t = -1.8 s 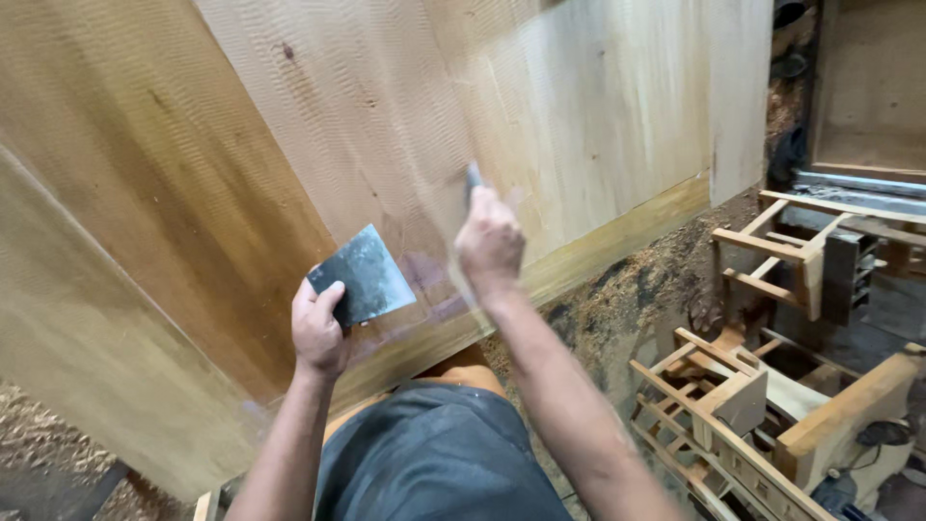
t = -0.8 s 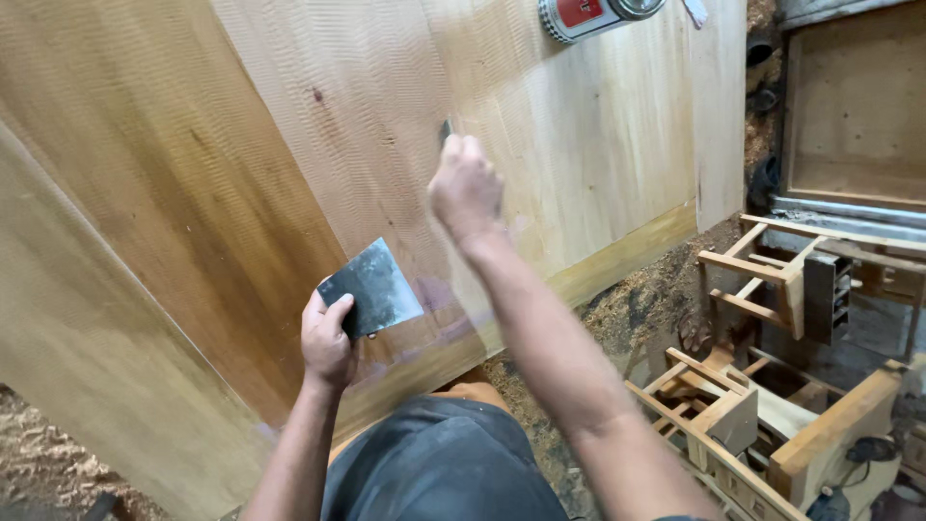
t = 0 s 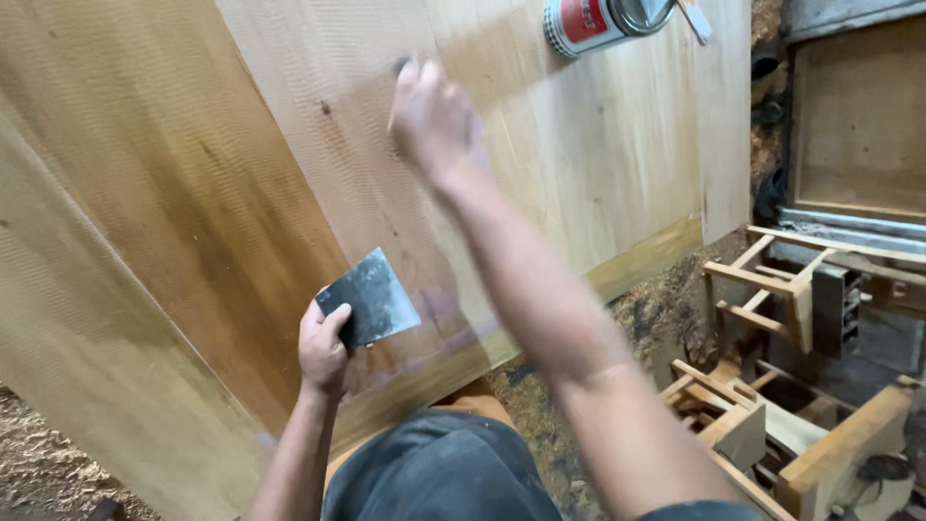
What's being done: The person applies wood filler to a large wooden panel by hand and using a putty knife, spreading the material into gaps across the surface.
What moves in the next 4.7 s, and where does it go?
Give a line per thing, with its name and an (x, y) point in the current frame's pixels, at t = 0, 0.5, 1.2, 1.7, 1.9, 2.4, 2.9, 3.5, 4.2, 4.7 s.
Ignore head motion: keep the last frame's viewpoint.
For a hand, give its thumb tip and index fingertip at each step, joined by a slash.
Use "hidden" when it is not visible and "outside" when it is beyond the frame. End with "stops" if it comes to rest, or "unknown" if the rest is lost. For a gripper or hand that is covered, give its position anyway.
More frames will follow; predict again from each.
square metal scraper blade: (369, 298) (373, 303) (422, 318) (439, 332) (444, 336) (460, 335) (480, 336) (458, 346) (511, 320) (584, 323)
square metal scraper blade: (404, 68) (460, 167) (516, 303) (504, 282) (518, 319) (563, 311) (584, 300) (523, 307) (600, 308) (652, 271)
left hand: (343, 306)/(354, 291) (350, 306)/(358, 288) (400, 324)/(409, 304) (419, 336)/(427, 313) (425, 340)/(432, 313) (443, 335)/(450, 316) (464, 342)/(470, 322) (440, 349)/(446, 330) (496, 329)/(500, 308) (571, 323)/(570, 300)
right hand: (419, 83)/(416, 87) (484, 167)/(461, 162) (538, 289)/(513, 291) (525, 282)/(494, 276) (536, 313)/(512, 303) (579, 320)/(566, 304) (586, 302)/(577, 291) (544, 324)/(524, 297) (605, 317)/(595, 308) (654, 271)/(643, 267)

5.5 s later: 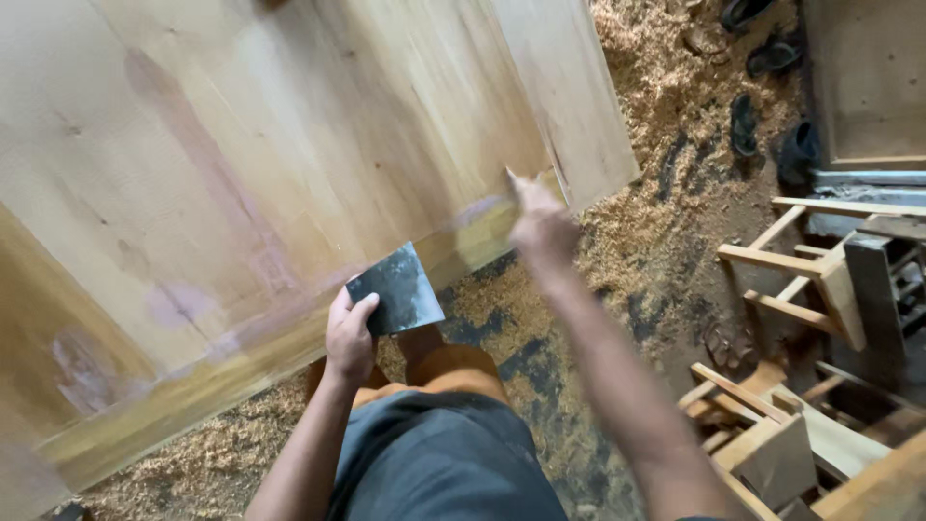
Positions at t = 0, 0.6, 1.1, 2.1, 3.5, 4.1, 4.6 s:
square metal scraper blade: (395, 291) (389, 284) (390, 280) (409, 271) (361, 293) (330, 266) (174, 33)
square metal scraper blade: (514, 184) (467, 240) (435, 238) (457, 250) (464, 235) (426, 253) outside
left hand: (373, 298)/(381, 276) (366, 290)/(373, 270) (366, 285)/(373, 264) (393, 269)/(400, 248) (341, 295)/(347, 280) (312, 283)/(313, 265) (175, 65)/(71, 35)
right hand: (533, 191)/(517, 169) (479, 253)/(455, 238) (458, 254)/(438, 223) (493, 278)/(455, 251) (476, 244)/(454, 227) (451, 267)/(425, 237) outside

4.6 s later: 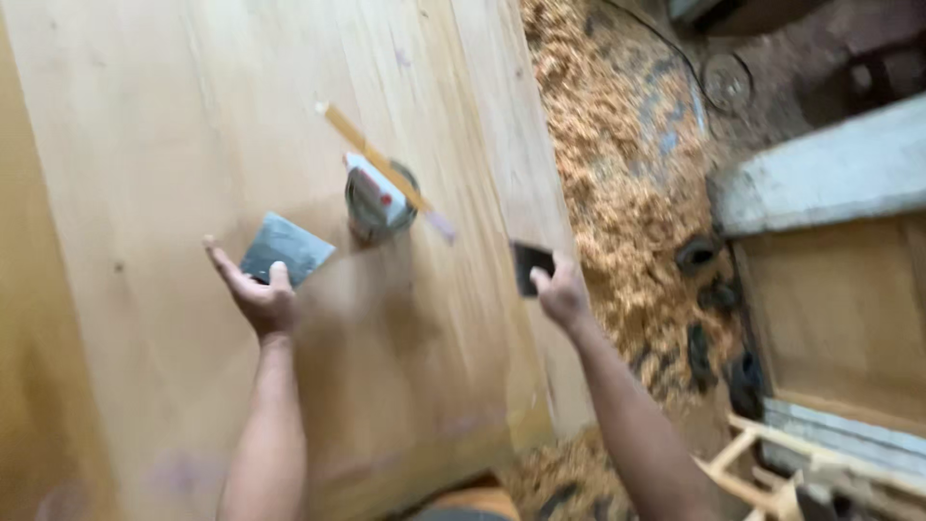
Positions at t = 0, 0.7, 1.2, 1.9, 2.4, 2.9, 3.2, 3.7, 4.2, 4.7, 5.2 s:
square metal scraper blade: (285, 252) (282, 247) (286, 229) (497, 463) outside outside outside (516, 508) (526, 480) (458, 439) (446, 483)
square metal scraper blade: (532, 268) outside outside outside outside outside outside outside (607, 496) (562, 477) (557, 434)
left hand: (276, 273)/(212, 244) (278, 265)/(229, 243) (282, 250)/(234, 225) (464, 492)/(440, 434) outside outside outside (497, 511)/(504, 475) (513, 488)/(516, 451) (448, 454)/(439, 425) (435, 497)/(428, 466)
right hand: (534, 269)/(546, 253) outside outside outside outside outside outside outside/(628, 512) (630, 499)/(602, 487) (573, 472)/(550, 479) (579, 431)/(555, 423)

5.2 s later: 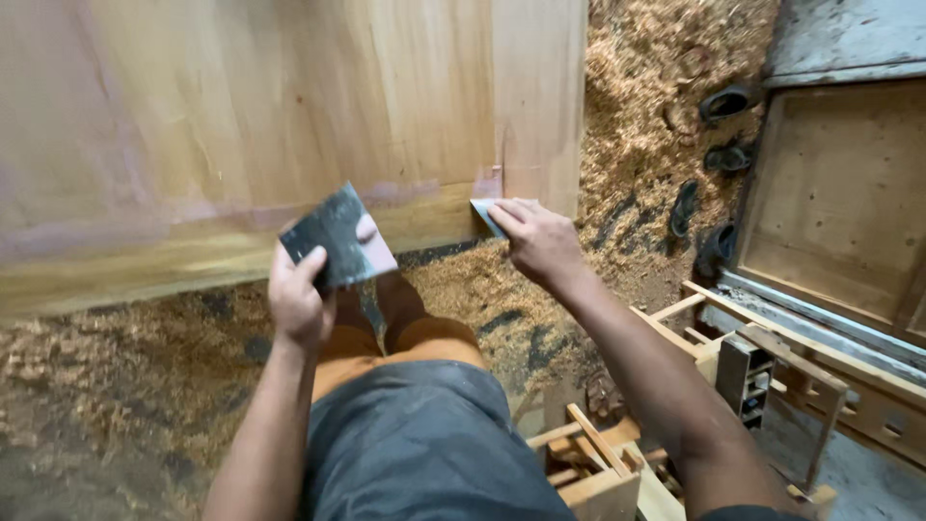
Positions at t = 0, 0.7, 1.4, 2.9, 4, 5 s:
square metal scraper blade: (339, 240) (361, 253) (307, 258) (353, 241) (482, 348) (493, 345)
square metal scraper blade: (491, 216) (451, 201) (419, 208) (564, 181) (532, 192) (513, 169)
left hand: (321, 252)/(316, 217) (343, 261)/(344, 227) (285, 268)/(284, 234) (329, 249)/(335, 217) (484, 367)/(458, 349) (491, 361)/(465, 339)
right hand: (519, 216)/(491, 204) (477, 200)/(450, 182) (440, 239)/(417, 184) (568, 203)/(558, 181) (549, 186)/(513, 181) (526, 175)/(518, 165)

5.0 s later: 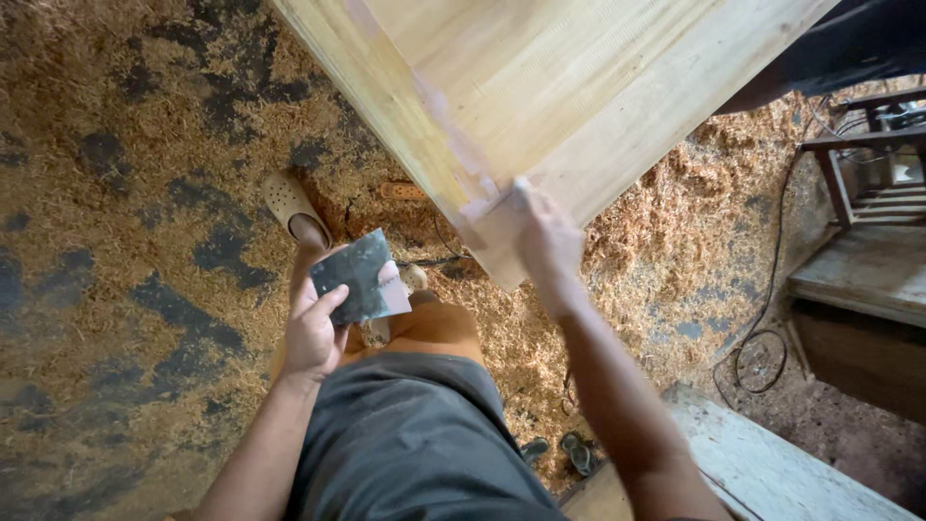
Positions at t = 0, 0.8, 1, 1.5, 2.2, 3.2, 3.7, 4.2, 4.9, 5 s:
square metal scraper blade: (360, 278) (371, 288) (375, 267) (384, 264) (373, 256) (431, 171) (459, 192) (440, 247) (417, 237) (403, 234)
square metal scraper blade: (518, 192) (504, 239) (468, 231) (517, 227) (482, 209) (507, 183) (554, 231) (560, 187) (516, 172) (505, 189)
left hand: (343, 287)/(346, 248) (354, 287)/(355, 250) (361, 275)/(365, 238) (368, 275)/(372, 241) (357, 263)/(362, 226) (415, 161)/(438, 141) (443, 191)/(447, 178) (427, 254)/(429, 230) (406, 243)/(410, 220) (388, 240)/(392, 214)
right hand: (524, 202)/(521, 198) (525, 247)/(514, 227) (475, 247)/(469, 220) (528, 240)/(503, 217) (509, 232)/(475, 209) (532, 201)/(504, 177) (578, 215)/(533, 229) (571, 174)/(547, 180) (534, 193)/(514, 167) (531, 207)/(506, 181)

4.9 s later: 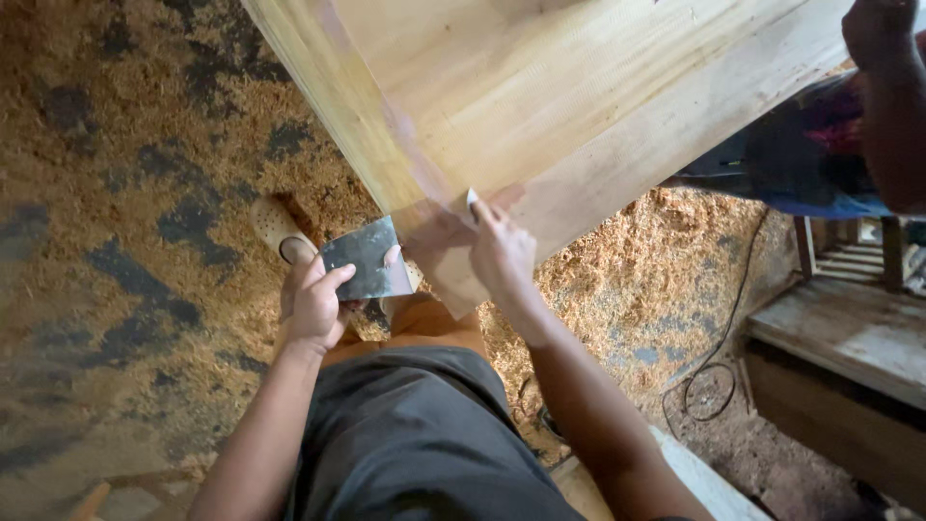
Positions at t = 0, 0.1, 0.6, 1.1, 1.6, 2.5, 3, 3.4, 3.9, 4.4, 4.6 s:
square metal scraper blade: (365, 260) (350, 255) (219, 205) (141, 102) outside outside outside outside outside outside outside
square metal scraper blade: (473, 207) (460, 223) (431, 233) (446, 213) (365, 30) (497, 29) outside (479, 82) (527, 54) outside (555, 3)
left hand: (351, 265)/(360, 242) (333, 261)/(343, 234) (191, 207)/(208, 183) (109, 100)/(126, 81) outside outside outside outside outside outside outside
right hand: (489, 230)/(472, 201) (482, 244)/(462, 214) (442, 251)/(436, 222) (450, 207)/(456, 193) (364, 37)/(376, 17) (494, 7)/(498, 39) outside (480, 78)/(490, 83) (525, 49)/(531, 46) outside outside/(546, 4)

